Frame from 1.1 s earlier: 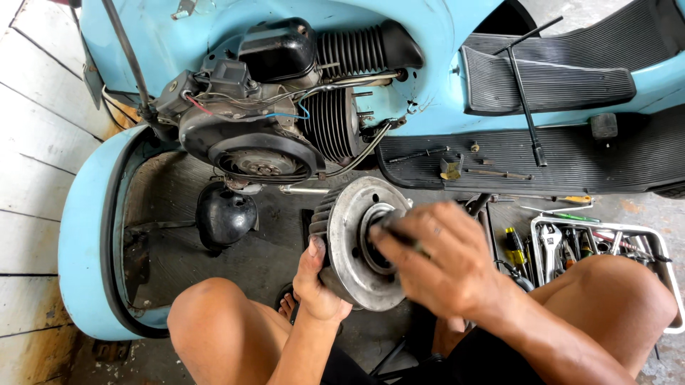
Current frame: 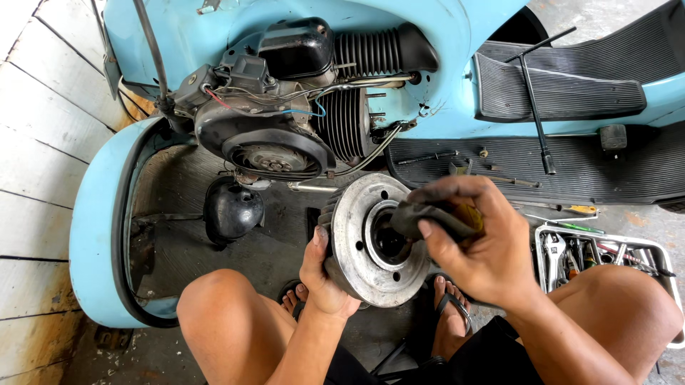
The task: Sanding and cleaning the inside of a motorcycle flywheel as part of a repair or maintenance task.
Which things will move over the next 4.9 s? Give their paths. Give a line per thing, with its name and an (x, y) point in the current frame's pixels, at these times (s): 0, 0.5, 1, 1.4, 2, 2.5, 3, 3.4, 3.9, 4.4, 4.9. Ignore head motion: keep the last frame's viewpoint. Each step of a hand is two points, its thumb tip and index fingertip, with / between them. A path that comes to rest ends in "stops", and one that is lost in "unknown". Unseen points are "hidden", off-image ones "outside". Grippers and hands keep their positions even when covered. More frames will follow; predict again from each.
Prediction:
folded gray and yellow sandpaper: (430, 219) (404, 219) (403, 214) (427, 212) (417, 225) (410, 221) (409, 223) (419, 216) (409, 214) (409, 212) (410, 205)
right hand: (427, 222)/(433, 191) (405, 225)/(402, 218) (384, 233)/(382, 221) (432, 210)/(440, 200) (406, 225)/(404, 218) (395, 230)/(399, 222) (392, 235)/(398, 228) (397, 213)/(405, 202) (390, 220)/(402, 206) (388, 216)/(390, 210) (393, 210)/(398, 208)

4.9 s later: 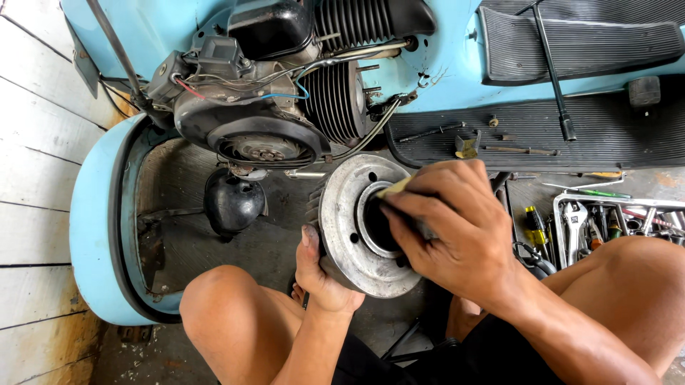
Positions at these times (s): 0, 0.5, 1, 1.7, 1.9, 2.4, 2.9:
folded gray and yellow sandpaper: (402, 196) (396, 180) (394, 181) (398, 191) (399, 189) (411, 173) (405, 194)
left hand: (309, 231)/(346, 203) (302, 226)/(348, 190) (305, 224)/(349, 188) (303, 229)/(353, 193) (301, 224)/(352, 192) (308, 226)/(354, 197) (302, 224)/(356, 191)
right hand: (383, 202)/(389, 200) (380, 208)/(378, 200) (387, 201)/(382, 199) (389, 223)/(376, 215) (391, 223)/(377, 217) (397, 204)/(384, 199) (394, 238)/(378, 225)

